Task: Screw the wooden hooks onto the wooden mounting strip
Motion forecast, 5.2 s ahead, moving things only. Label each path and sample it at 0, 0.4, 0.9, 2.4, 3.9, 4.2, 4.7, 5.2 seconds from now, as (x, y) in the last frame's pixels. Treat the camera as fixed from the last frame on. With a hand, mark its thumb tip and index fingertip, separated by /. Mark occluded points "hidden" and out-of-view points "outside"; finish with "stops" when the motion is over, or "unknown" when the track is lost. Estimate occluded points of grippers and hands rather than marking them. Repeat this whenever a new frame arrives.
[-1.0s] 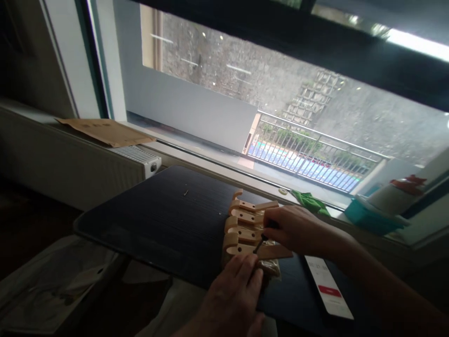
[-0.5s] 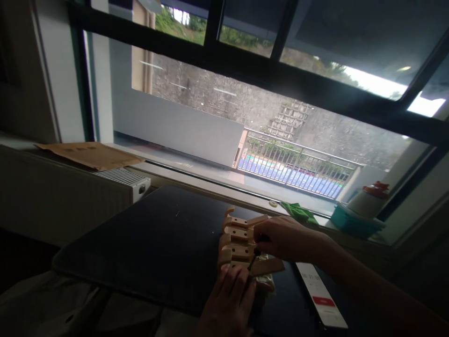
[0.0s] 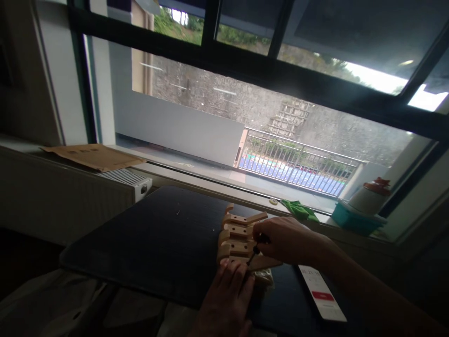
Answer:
left hand: (254, 320)/(255, 279) (251, 318)/(257, 280) (244, 315)/(256, 279) (239, 317)/(257, 280) stops

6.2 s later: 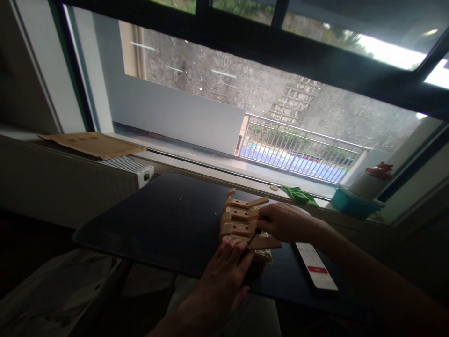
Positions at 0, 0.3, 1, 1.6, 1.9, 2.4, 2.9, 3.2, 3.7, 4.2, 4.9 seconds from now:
right hand: (258, 222)/(263, 229) (262, 230)/(261, 230) (263, 227)/(264, 227) (257, 225)/(263, 229) (263, 232)/(263, 235) (260, 226)/(266, 229) (257, 229)/(258, 234) (258, 220)/(262, 225) (250, 219)/(256, 224) (261, 213)/(266, 220) (256, 224)/(263, 231)

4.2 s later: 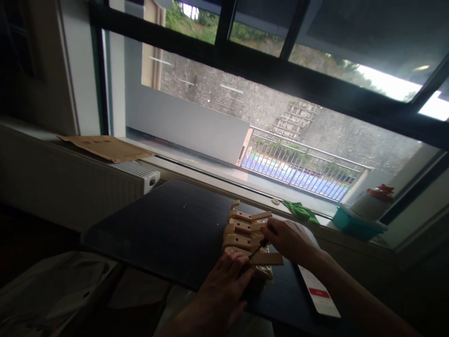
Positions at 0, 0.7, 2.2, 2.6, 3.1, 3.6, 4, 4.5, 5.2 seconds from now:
left hand: (239, 303)/(258, 273) (238, 299)/(258, 272) (242, 295)/(258, 271) (233, 287)/(245, 274) (224, 249)/(226, 242) (229, 253)/(231, 250) (230, 252)/(231, 249) (232, 265)/(231, 254) (233, 262)/(236, 254)
right hand: (265, 226)/(270, 234) (260, 238)/(267, 245) (263, 238)/(267, 242) (265, 242)/(266, 245) (261, 238)/(265, 244) (260, 238)/(266, 244) (261, 239)/(266, 247) (264, 239)/(267, 247) (260, 237)/(266, 245)

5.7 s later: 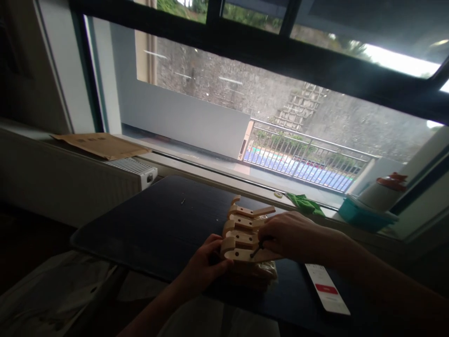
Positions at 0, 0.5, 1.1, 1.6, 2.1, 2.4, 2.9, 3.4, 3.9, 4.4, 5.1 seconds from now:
black screwdriver: (259, 246) (260, 246) (260, 247) (261, 250) (256, 242) (257, 244) (258, 246) (265, 251) (256, 247) (267, 251) (268, 249)
right hand: (270, 242)/(271, 249) (266, 241)/(267, 245) (262, 238)/(271, 249) (271, 251)/(269, 256) (264, 241)/(262, 249) unknown

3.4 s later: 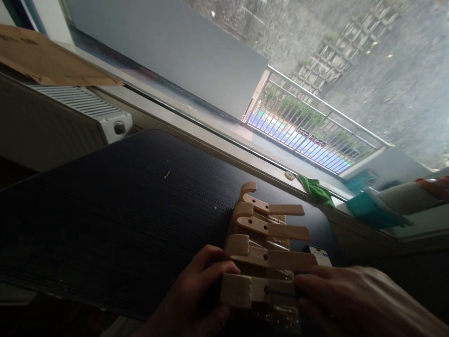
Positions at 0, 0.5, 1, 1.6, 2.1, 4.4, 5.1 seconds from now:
black screwdriver: (293, 294) (284, 295) (298, 296) (299, 293) (283, 292) (324, 262) (308, 255)
small metal screw: (267, 290) (268, 289) (267, 288) (266, 288) (268, 290) (275, 299) (275, 299)
left hand: (229, 302)/(241, 275) (228, 303)/(242, 277) (226, 300)/(240, 274) (225, 300)/(240, 272) (224, 291)/(234, 267) (209, 276)/(213, 244) unknown
right hand: (303, 293)/(313, 317) (310, 293)/(300, 308) (306, 294)/(305, 303) (299, 289)/(307, 310) (305, 293)/(304, 304) (326, 270)/(299, 257) unknown

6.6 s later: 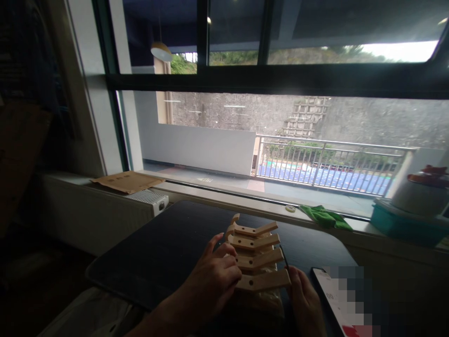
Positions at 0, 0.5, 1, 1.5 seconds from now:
black screwdriver: (287, 265) (303, 273) (284, 279) (261, 285)
left hand: (237, 280)/(241, 287) (232, 280)/(245, 276) (232, 280)/(251, 265) (233, 282)/(252, 265)
right hand: (292, 270)/(283, 272) (302, 280)/(302, 273) unknown

